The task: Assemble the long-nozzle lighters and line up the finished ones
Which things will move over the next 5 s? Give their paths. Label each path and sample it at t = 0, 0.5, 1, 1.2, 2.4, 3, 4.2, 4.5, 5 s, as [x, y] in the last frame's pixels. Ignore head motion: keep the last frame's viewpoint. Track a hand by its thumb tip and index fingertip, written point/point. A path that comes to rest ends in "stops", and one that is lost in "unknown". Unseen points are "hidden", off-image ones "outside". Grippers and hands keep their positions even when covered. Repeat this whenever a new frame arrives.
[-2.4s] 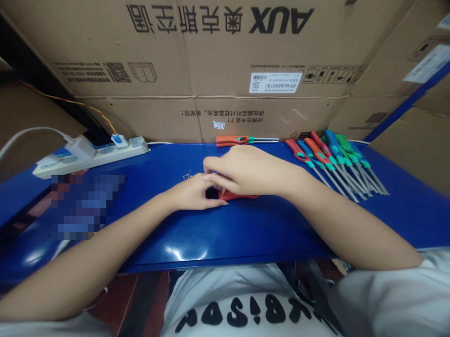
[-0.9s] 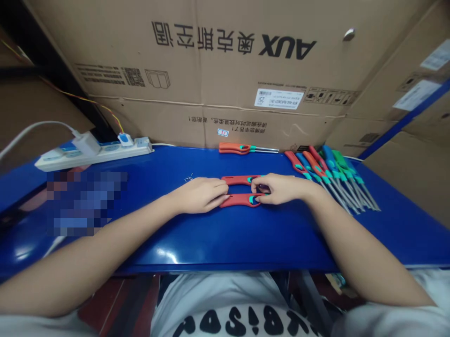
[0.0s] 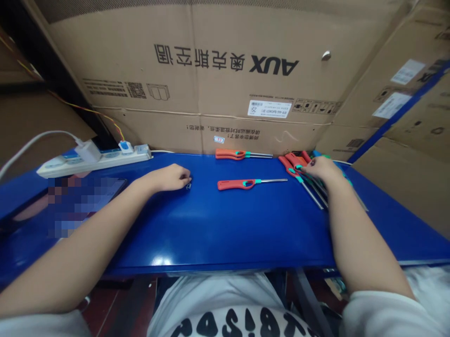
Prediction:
small purple-handled screwdriver: [278, 173] [287, 165] [261, 179] [261, 178] [258, 179] [262, 188] [215, 172] [217, 175] [217, 177]
red long-nozzle lighter: [247, 183] [247, 183] [246, 184] [247, 182] [247, 187] [246, 198] [241, 202] [241, 204] [234, 205]
orange long-nozzle lighter: [240, 156] [240, 156] [240, 156] [240, 156] [239, 178] [242, 188] hidden hidden hidden
orange long-nozzle lighter: [240, 153] [240, 153] [240, 153] [240, 153] [242, 160] [245, 177] hidden hidden hidden
left hand: [191, 180]/[183, 186] [193, 178]/[184, 183] [204, 173]/[201, 174] [210, 171]/[211, 162] [226, 168]/[234, 161] [231, 181]/[238, 177] [222, 209]/[232, 195] [222, 207]/[227, 195] [221, 207]/[221, 200]

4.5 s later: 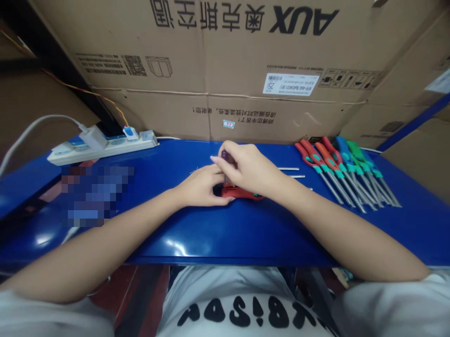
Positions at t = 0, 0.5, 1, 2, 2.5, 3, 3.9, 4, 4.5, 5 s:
small purple-handled screwdriver: [226, 164] [227, 166] [227, 183] hidden hidden hidden hidden [236, 180] hidden hidden
red long-nozzle lighter: [252, 195] [244, 196] [244, 196] [253, 201] [257, 200] [257, 200] [236, 201] [234, 202] [257, 200] [246, 201]
left hand: [231, 198]/[236, 185] [230, 197]/[231, 191] [233, 199]/[227, 196] [234, 208]/[237, 195] [234, 207]/[241, 197] [234, 207]/[239, 198] [235, 208]/[235, 201] [235, 207]/[234, 200] [235, 208]/[237, 198] [236, 208]/[234, 201]
right hand: [212, 159]/[218, 162] [214, 163]/[225, 164] [223, 174]/[227, 172] [226, 177]/[216, 171] [223, 179]/[227, 178] [226, 180]/[226, 182] [230, 183]/[220, 180] [228, 185]/[223, 180] [227, 179]/[220, 174] [226, 180]/[220, 176]

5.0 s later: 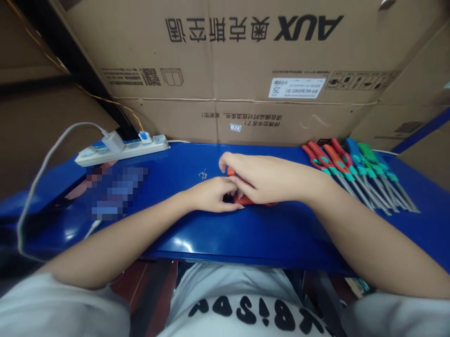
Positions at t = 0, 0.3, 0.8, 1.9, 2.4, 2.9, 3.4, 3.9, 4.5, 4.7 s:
small purple-handled screwdriver: hidden hidden [233, 178] hidden hidden hidden hidden [274, 189] stops
red long-nozzle lighter: [252, 202] [262, 202] [264, 201] [265, 202] [247, 201] [263, 203] [266, 199] [266, 199] [264, 203] [263, 203]
left hand: [242, 208]/[241, 201] [242, 208]/[242, 200] [242, 207]/[240, 202] [242, 208]/[242, 199] [242, 207]/[240, 201] [242, 207]/[239, 201] [240, 201]/[240, 204] [246, 201]/[238, 203] [247, 197]/[235, 199] [242, 185]/[230, 191]
right hand: [233, 180]/[227, 177] [232, 179]/[228, 178] [230, 182]/[232, 180] [231, 180]/[228, 180] [236, 183]/[222, 174] [235, 187]/[221, 181] [263, 187]/[266, 190] [272, 202]/[265, 197] [268, 205]/[274, 200] [269, 204]/[275, 199]

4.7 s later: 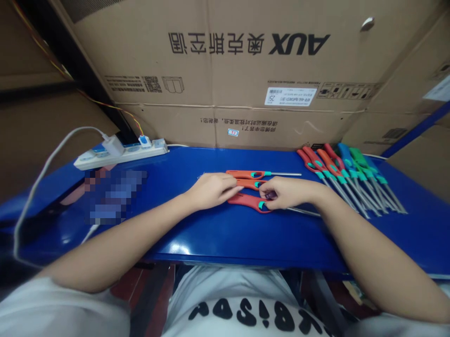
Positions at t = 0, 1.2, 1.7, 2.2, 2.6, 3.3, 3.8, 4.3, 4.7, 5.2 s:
small purple-handled screwdriver: [270, 195] [312, 163] [309, 161] [306, 159] [253, 158] [234, 166] [233, 166] hidden hidden hidden
red long-nozzle lighter: [260, 205] [313, 171] [312, 168] hidden hidden hidden hidden hidden hidden hidden
orange long-nozzle lighter: [256, 184] [256, 184] [256, 184] [261, 186] [263, 190] [252, 193] [249, 193] [256, 195] [261, 197] [261, 197]
left hand: [240, 187]/[228, 194] [208, 167]/[199, 176] [210, 164]/[208, 167] [234, 193]/[241, 182] [238, 199]/[242, 188] [238, 201]/[241, 193] [238, 200]/[244, 191] [237, 200]/[243, 193] [237, 187]/[239, 188] [239, 190]/[240, 188]
right hand: [267, 206]/[272, 201] [301, 170]/[311, 170] [301, 170]/[302, 170] [296, 157]/[296, 157] [241, 148]/[245, 155] [223, 164]/[227, 165] [221, 163]/[230, 166] [234, 179]/[218, 171] [228, 173]/[229, 173] [229, 169]/[226, 168]

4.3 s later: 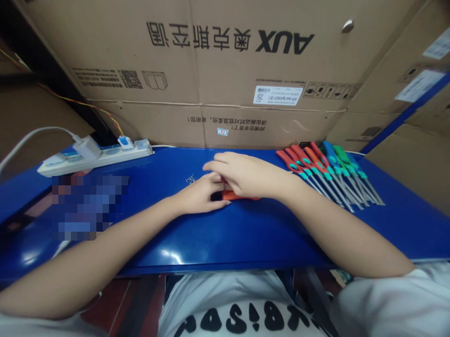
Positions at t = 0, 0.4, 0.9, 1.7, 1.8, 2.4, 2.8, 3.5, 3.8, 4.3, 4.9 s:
orange long-nozzle lighter: [247, 197] [253, 198] [253, 198] [232, 198] [244, 199] [229, 199] [245, 199] [235, 199] [245, 199] [231, 199] [229, 198]
left hand: [229, 202]/[234, 194] [229, 188]/[230, 189] [230, 192]/[231, 189] [232, 207]/[236, 194] stops
right hand: [224, 180]/[207, 173] [218, 175]/[220, 175] [219, 171]/[216, 170] [221, 175]/[216, 170] [215, 177]/[222, 176] [220, 182]/[218, 177] [220, 177]/[226, 178] [220, 178]/[222, 177] [220, 176]/[222, 176] [223, 177]/[217, 176] [223, 180]/[215, 177]

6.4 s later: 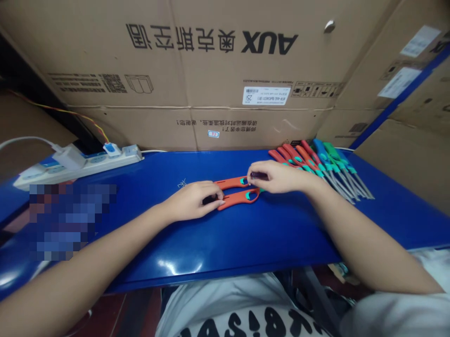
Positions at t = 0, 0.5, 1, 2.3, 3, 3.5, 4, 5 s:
small purple-handled screwdriver: [259, 175] [257, 187] [254, 191] [300, 154] [258, 176] [233, 161] [229, 168] hidden
orange long-nozzle lighter: [249, 196] [254, 198] [251, 200] [294, 162] [288, 160] stops
orange long-nozzle lighter: [243, 182] [243, 182] [243, 182] [243, 182] [244, 183] [250, 194] [245, 196] [237, 198]
left hand: [223, 203]/[221, 205] [221, 200]/[213, 207] [221, 198]/[212, 201] [186, 175]/[179, 183] [197, 174]/[188, 181] [226, 203]/[230, 187] [224, 205]/[228, 192] [224, 204]/[228, 195]
right hand: [252, 182]/[251, 183] [251, 198]/[253, 196] [250, 202]/[253, 199] [288, 158]/[296, 162] [250, 182]/[252, 181] [220, 157]/[227, 168] [220, 166]/[222, 169] [204, 174]/[212, 175]

